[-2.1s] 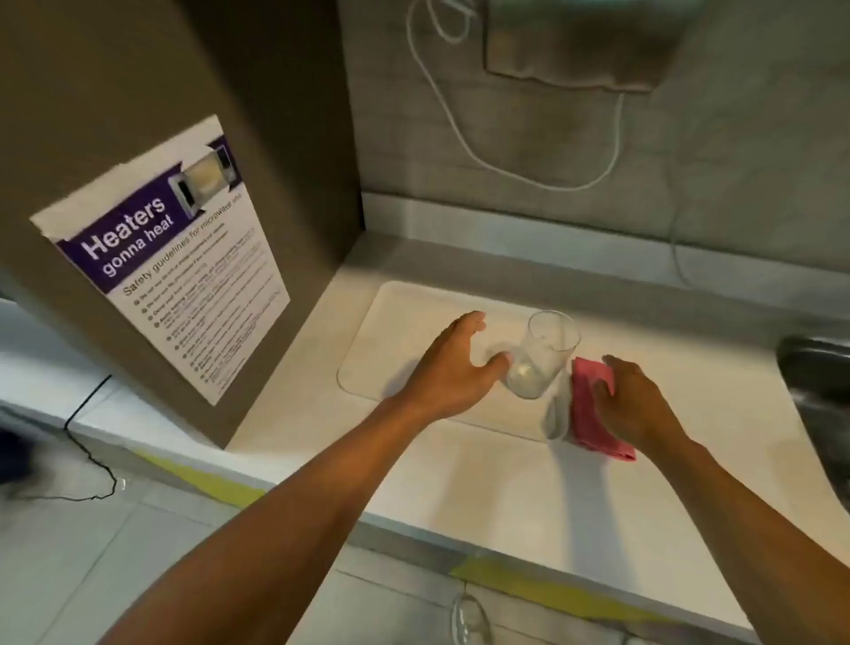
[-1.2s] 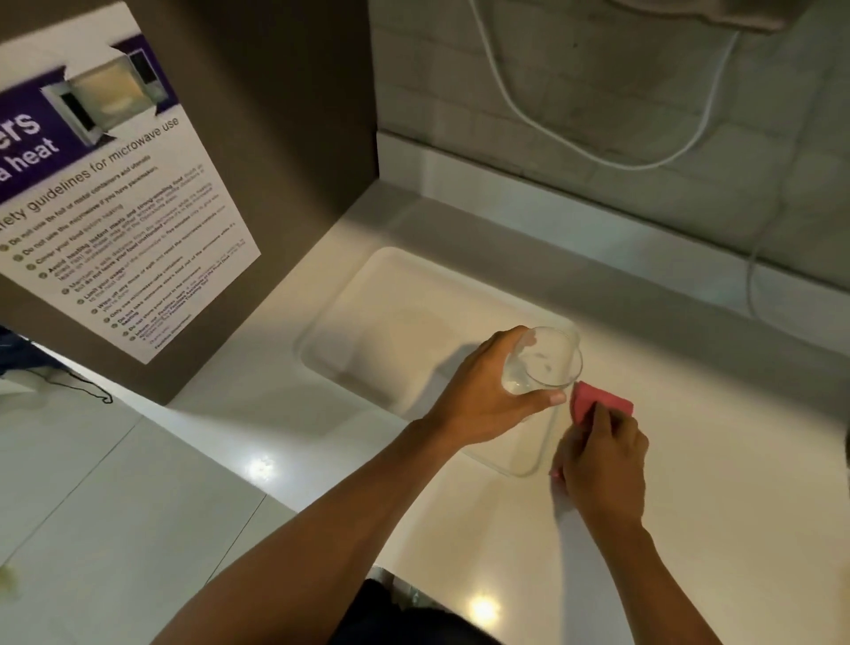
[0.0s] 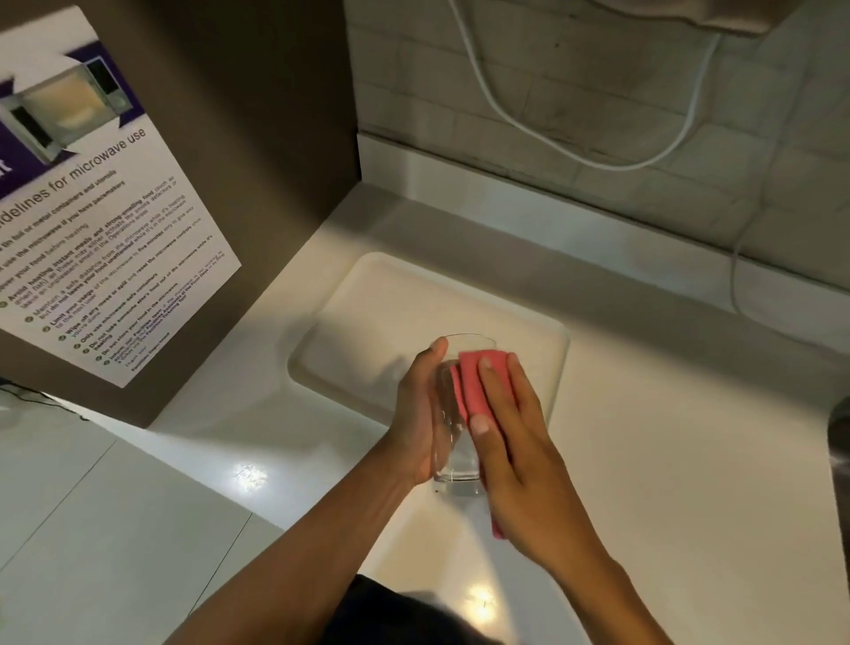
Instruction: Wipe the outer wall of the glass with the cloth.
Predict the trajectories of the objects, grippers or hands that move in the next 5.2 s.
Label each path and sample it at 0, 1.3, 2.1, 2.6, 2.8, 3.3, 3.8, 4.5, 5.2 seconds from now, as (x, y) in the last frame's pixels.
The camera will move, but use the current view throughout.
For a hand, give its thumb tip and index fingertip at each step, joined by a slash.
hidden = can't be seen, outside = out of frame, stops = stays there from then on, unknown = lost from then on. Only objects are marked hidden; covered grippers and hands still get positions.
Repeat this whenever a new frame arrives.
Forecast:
clear drinking glass: (460, 415) (462, 424) (447, 415) (442, 390) (456, 410) (451, 408) (436, 393) (450, 410) (445, 405)
pink cloth: (483, 399) (473, 373) (459, 381) (454, 400) (478, 410) (469, 410) (451, 427) (465, 395) (453, 411)
left hand: (444, 343)/(489, 357) (438, 348)/(484, 357) (431, 348)/(480, 361) (427, 325)/(475, 357) (434, 340)/(483, 366) (428, 342)/(479, 370) (418, 337)/(464, 371) (428, 345)/(486, 366) (430, 343)/(479, 367)
right hand: (477, 411)/(488, 351) (462, 378)/(481, 317) (455, 400)/(467, 336) (451, 435)/(466, 362) (475, 407)/(491, 350) (468, 420)/(483, 354) (457, 465)/(460, 392) (465, 403)/(484, 339) (457, 430)/(476, 370)

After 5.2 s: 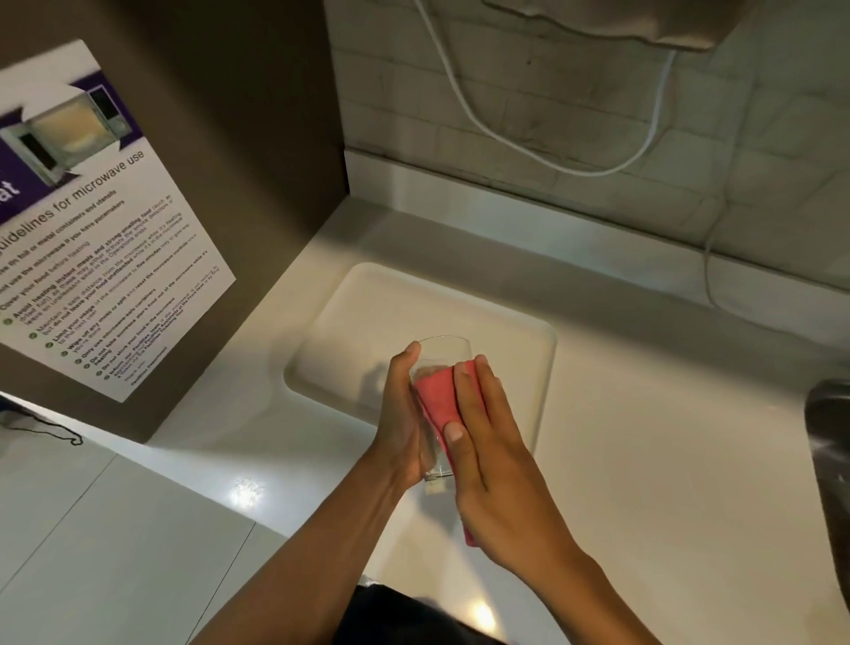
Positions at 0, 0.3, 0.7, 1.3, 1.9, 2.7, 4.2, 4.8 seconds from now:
clear drinking glass: (440, 406) (447, 401) (458, 424) (450, 415) (451, 416) (446, 403) (457, 400) (432, 379)
pink cloth: (448, 408) (451, 401) (480, 393) (454, 394) (472, 395) (455, 386) (480, 391) (444, 415)
left hand: (423, 344)/(471, 366) (430, 338)/(479, 354) (443, 342)/(488, 358) (429, 343)/(477, 354) (424, 340)/(471, 361) (410, 332)/(464, 352) (431, 324)/(473, 356) (397, 322)/(456, 353)
right hand: (452, 423)/(467, 364) (449, 422)/(463, 352) (480, 370)/(501, 320) (457, 408)/(472, 343) (470, 376)/(476, 322) (459, 384)/(468, 328) (482, 363)/(485, 316) (450, 421)/(449, 360)

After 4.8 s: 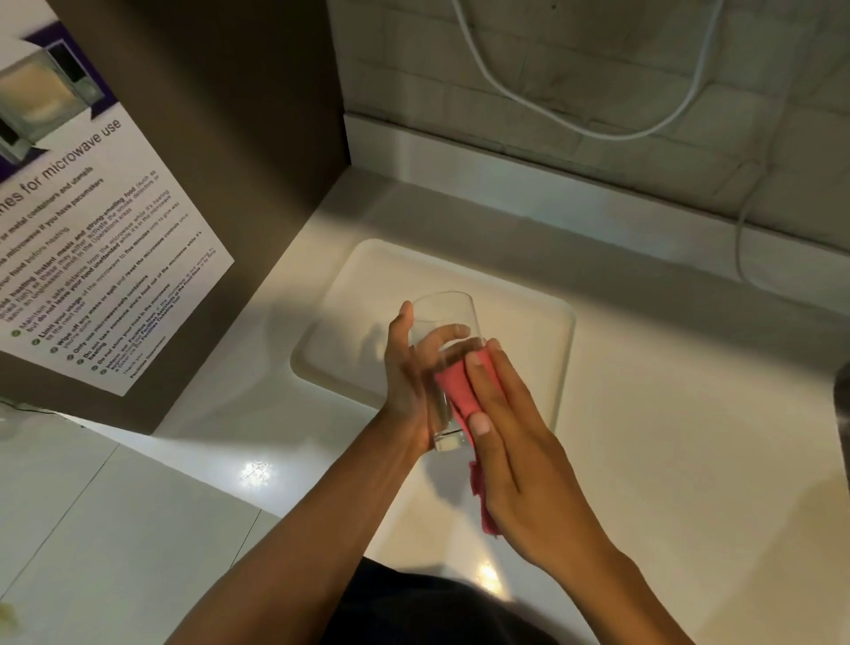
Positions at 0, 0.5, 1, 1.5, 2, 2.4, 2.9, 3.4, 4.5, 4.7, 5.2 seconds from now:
clear drinking glass: (449, 367) (451, 390) (470, 410) (457, 397) (465, 390) (469, 403) (474, 412) (466, 400) (455, 391) (453, 386) (475, 403)
pink cloth: (469, 412) (484, 435) (494, 407) (469, 394) (495, 402) (498, 421) (506, 401) (490, 388) (481, 416) (479, 440) (509, 435)
left hand: (411, 307)/(474, 339) (414, 321)/(470, 359) (432, 329)/(478, 366) (425, 323)/(477, 349) (435, 309)/(474, 324) (450, 315)/(496, 351) (445, 327)/(505, 360) (433, 319)/(499, 339) (415, 321)/(488, 347) (409, 318)/(480, 358) (432, 330)/(497, 365)
right hand: (475, 420)/(472, 352) (490, 414)/(485, 363) (497, 391)/(496, 337) (479, 409)/(473, 354) (480, 391)/(523, 330) (503, 387)/(519, 337) (512, 364)/(514, 318) (496, 373)/(510, 317) (487, 384)/(495, 334) (485, 433)/(485, 370) (519, 399)/(517, 351)

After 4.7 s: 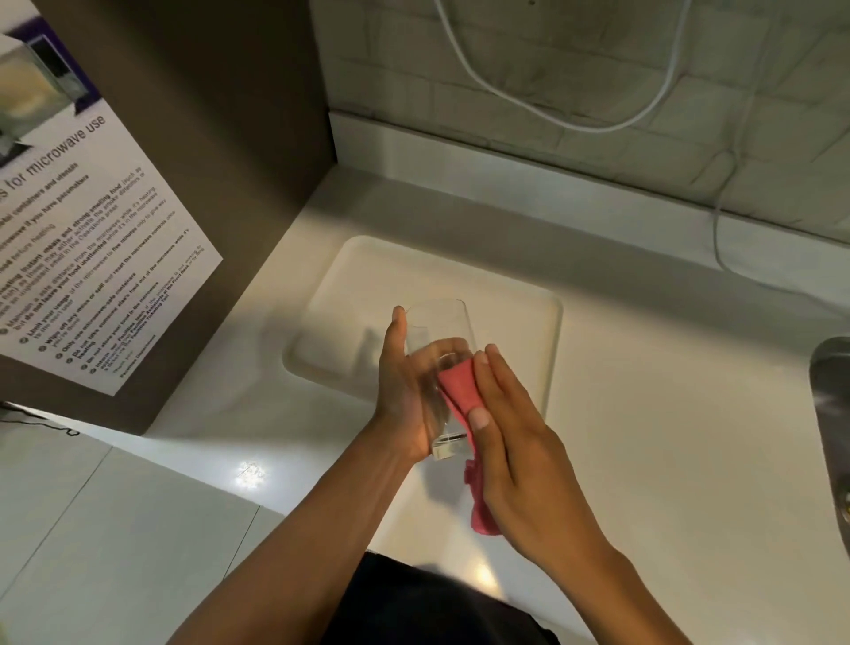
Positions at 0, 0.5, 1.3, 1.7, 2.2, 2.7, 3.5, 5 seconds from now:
clear drinking glass: (444, 375) (466, 391) (461, 383) (456, 377) (471, 381) (465, 382) (469, 380) (463, 373)
pink cloth: (470, 423) (499, 418) (486, 407) (478, 421) (483, 413) (477, 407) (482, 404) (499, 443)
left hand: (399, 309)/(470, 347) (422, 320)/(486, 354) (417, 321)/(484, 350) (420, 309)/(464, 349) (446, 308)/(478, 348) (429, 317)/(483, 341) (432, 319)/(485, 342) (445, 307)/(472, 349)
right hand: (476, 415)/(474, 356) (508, 382)/(505, 337) (494, 385)/(493, 335) (489, 412)/(490, 353) (495, 398)/(513, 341) (482, 398)/(500, 338) (490, 390)/(503, 331) (506, 402)/(505, 346)

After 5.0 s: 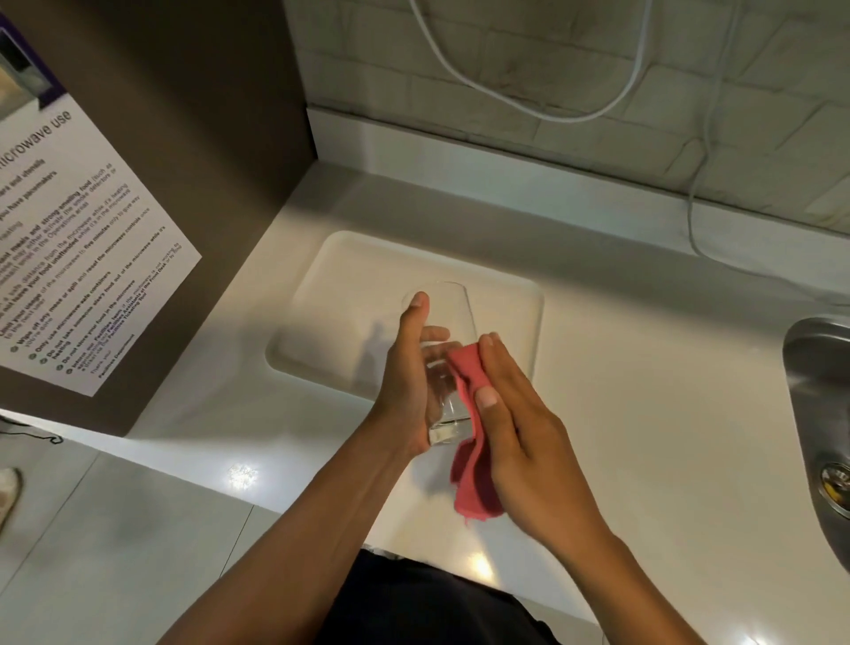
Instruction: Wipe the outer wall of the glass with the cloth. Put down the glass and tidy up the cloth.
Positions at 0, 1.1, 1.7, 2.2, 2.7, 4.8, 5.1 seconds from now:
clear drinking glass: (444, 362) (444, 347) (453, 362) (435, 341) (439, 385) (475, 346) (478, 324)
pink cloth: (477, 426) (470, 418) (483, 401) (453, 395) (465, 388) (540, 388) (593, 400)
left hand: (423, 296)/(454, 338) (414, 286)/(454, 329) (430, 298)/(483, 337) (422, 297)/(456, 329) (437, 326)/(479, 332) (472, 293)/(459, 277) (499, 320)/(463, 270)
right hand: (482, 385)/(481, 332) (487, 390)/(474, 336) (488, 351)/(479, 307) (456, 415)/(460, 346) (472, 352)/(461, 299) (531, 355)/(501, 336) (585, 371)/(563, 331)

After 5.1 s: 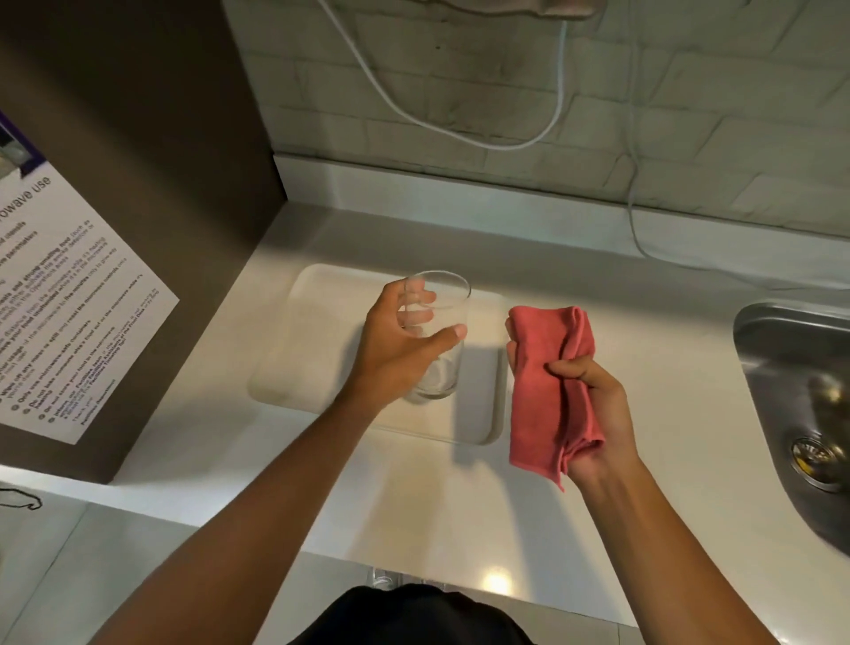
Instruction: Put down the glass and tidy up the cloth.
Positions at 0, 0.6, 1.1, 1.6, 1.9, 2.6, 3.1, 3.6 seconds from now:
clear drinking glass: (436, 332) (443, 348) (457, 334) stops
pink cloth: (550, 392) (565, 402) (575, 405) (548, 382) (539, 416) (573, 409) (553, 362) (544, 391)
left hand: (461, 330)/(425, 288) (466, 372)/(428, 317) (538, 392)/(523, 350) (555, 353)/(549, 338) (557, 360)/(549, 351) (560, 374)/(575, 354) (540, 387)/(540, 391) (532, 464)/(536, 445)
right hand: (540, 367)/(516, 333) (559, 389)/(527, 344) (588, 388)/(555, 352) (581, 363)/(602, 295) (571, 393)/(572, 366) (612, 386)/(599, 361) (571, 410)/(553, 399) (558, 441)/(553, 425)

